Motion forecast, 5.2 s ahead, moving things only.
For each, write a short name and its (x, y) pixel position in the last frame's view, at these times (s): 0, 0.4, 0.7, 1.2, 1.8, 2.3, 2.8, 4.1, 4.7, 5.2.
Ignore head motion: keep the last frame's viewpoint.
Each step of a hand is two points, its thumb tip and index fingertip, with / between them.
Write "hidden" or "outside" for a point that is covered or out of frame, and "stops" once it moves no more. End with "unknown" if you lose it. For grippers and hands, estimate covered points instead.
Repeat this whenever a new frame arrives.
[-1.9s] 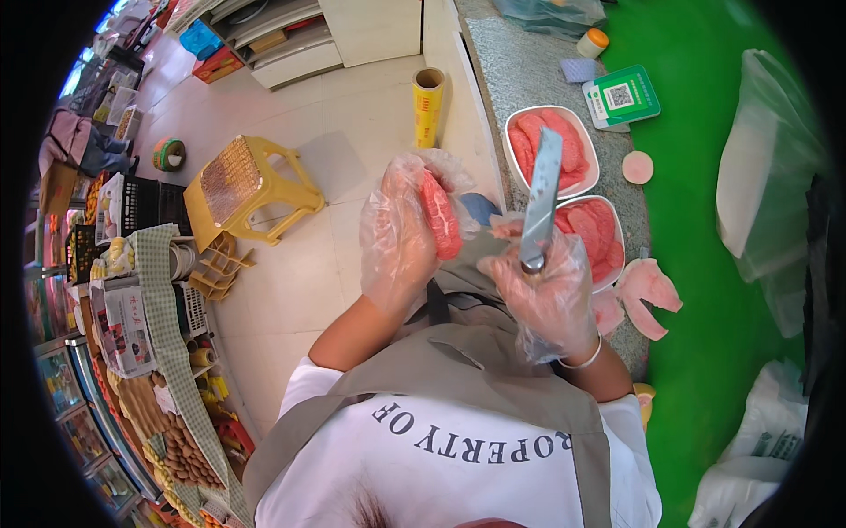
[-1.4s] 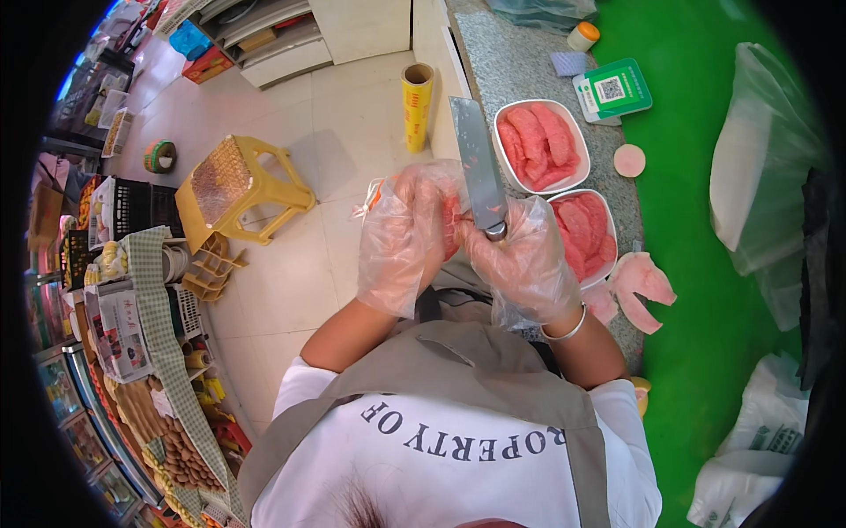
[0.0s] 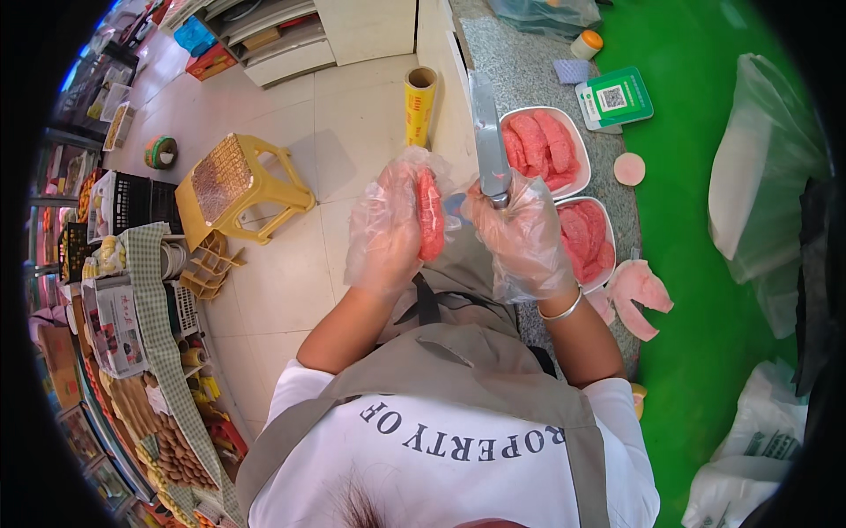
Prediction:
steel fruit knife: (492, 152) (441, 163) (437, 166) (497, 155) (452, 208) (446, 235) (447, 236) (445, 195) (439, 211) (446, 239)
pink pomelo segment: (428, 213) (431, 204) (427, 199) (414, 199) (398, 190) (400, 195) (412, 199) (431, 203) (407, 192) (398, 195)
left hand: (404, 168)/(431, 177) (419, 169)/(430, 176) (430, 174)/(432, 172) (388, 150)/(419, 161) (350, 146)/(390, 152) (359, 152)/(393, 165) (386, 165)/(399, 171) (398, 170)/(434, 183) (355, 155)/(419, 169) (412, 174)/(385, 162)
right hand: (466, 196)/(469, 190) (446, 206)/(458, 199) (447, 201)/(462, 194) (455, 206)/(463, 202) (460, 267)/(463, 238) (460, 290)/(466, 268) (459, 289)/(465, 272) (451, 246)/(468, 250) (449, 273)/(457, 257) (449, 281)/(459, 249)

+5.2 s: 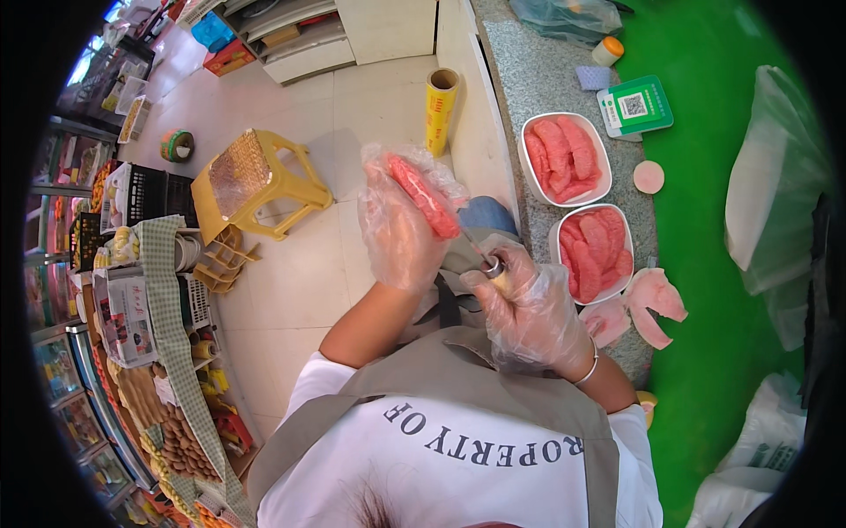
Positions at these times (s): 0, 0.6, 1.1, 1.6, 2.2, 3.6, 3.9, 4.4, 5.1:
steel fruit knife: (471, 243) (429, 233) (434, 224) (433, 214) (435, 209) (479, 155) (500, 150) (463, 149) (469, 166)
pink pomelo segment: (423, 197) (423, 204) (439, 207) (446, 205) (442, 206) (448, 226) (443, 225) (403, 211) (418, 203)
left hand: (438, 177)/(411, 164) (393, 172)/(422, 177) (407, 179)/(438, 177) (413, 177)/(443, 184) (385, 174)/(436, 181) (434, 177)/(454, 198) (426, 177)/(448, 192) (382, 164)/(403, 176) (380, 170)/(410, 174)
right hand: (473, 285)/(483, 252) (466, 293)/(479, 250) (462, 286)/(479, 264) (468, 285)/(471, 272) (465, 276)/(481, 259) (476, 207)/(480, 204) (486, 199)/(492, 195) (465, 195)/(477, 173) (462, 192)/(484, 183)

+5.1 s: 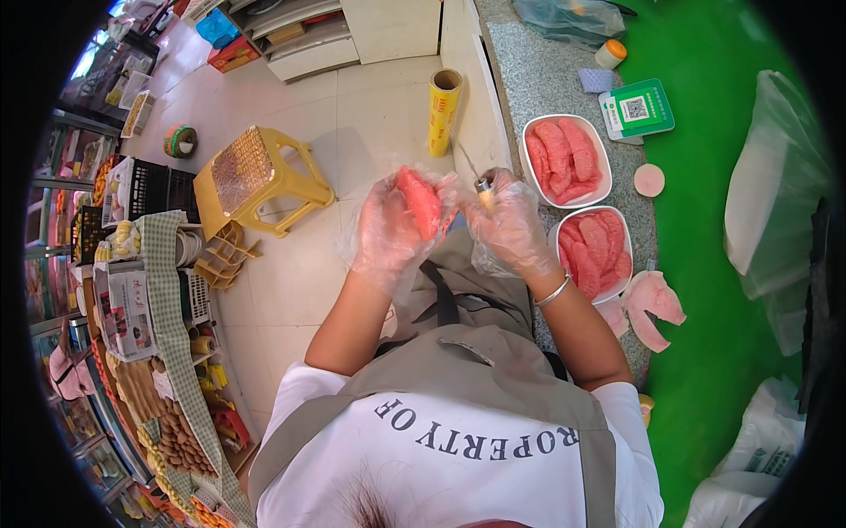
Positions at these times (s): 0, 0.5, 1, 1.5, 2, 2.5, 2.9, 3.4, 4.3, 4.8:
steel fruit knife: (471, 166) (481, 153) (509, 155) (537, 257) (478, 259) (472, 255) (472, 255) (474, 258) (478, 262) (479, 262)
pink pomelo segment: (419, 202) (434, 197) (436, 196) (405, 185) (391, 185) (403, 185) (407, 185) (411, 188) (419, 188) (422, 189)
left hand: (382, 168)/(412, 173) (383, 165)/(423, 161) (392, 179)/(437, 147) (344, 171)/(382, 123) (320, 177)/(362, 121) (349, 171)/(376, 122) (354, 170)/(385, 126) (359, 178)/(387, 129) (374, 184)/(403, 136) (372, 188)/(409, 138)
right hand: (463, 191)/(485, 183) (464, 217)/(475, 200) (475, 220)/(481, 197) (520, 279)/(518, 259) (487, 315)/(477, 306) (488, 310)/(471, 311) (491, 314)/(468, 316) (491, 314)/(471, 322) (502, 324)/(474, 328) (491, 323)/(481, 330)

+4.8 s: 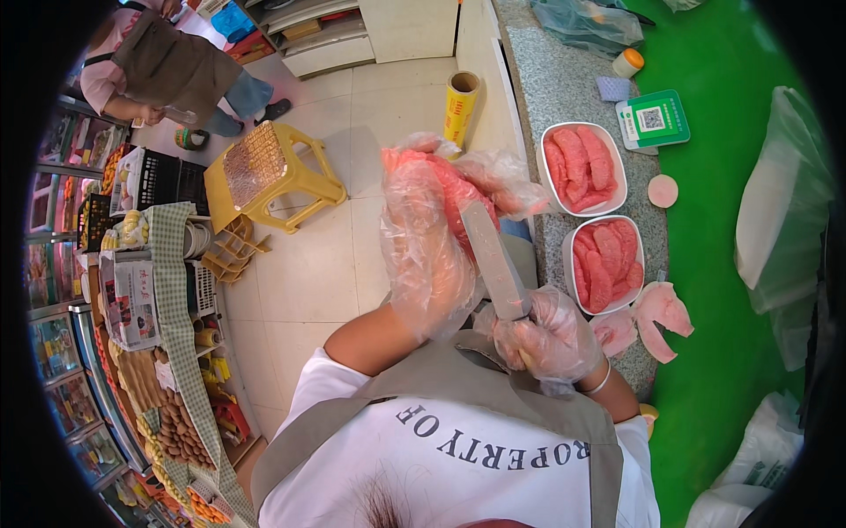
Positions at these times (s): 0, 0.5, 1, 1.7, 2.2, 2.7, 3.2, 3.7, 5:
steel fruit knife: (497, 268) (495, 268) (494, 269) (559, 244) (503, 214) (506, 207) (545, 150) (566, 164) (523, 268)
pink pomelo segment: (447, 193) (449, 193) (446, 193) (456, 199) (485, 202) (493, 203) (490, 204) (444, 187) (470, 195)
left hand: (397, 190)/(434, 140) (400, 182)/(440, 143) (402, 187)/(437, 142) (414, 178)/(445, 146) (467, 182)/(491, 175) (486, 197)/(494, 170) (472, 174)/(492, 168) (410, 140)/(453, 136) (436, 133)/(472, 143)
right hand: (506, 329)/(496, 336) (505, 329)/(487, 332) (518, 324)/(493, 344) (516, 316)/(517, 311) (507, 228)/(513, 190) (517, 215)/(523, 198) (520, 196)/(525, 196) (532, 206)/(539, 201) (536, 294)/(539, 315)

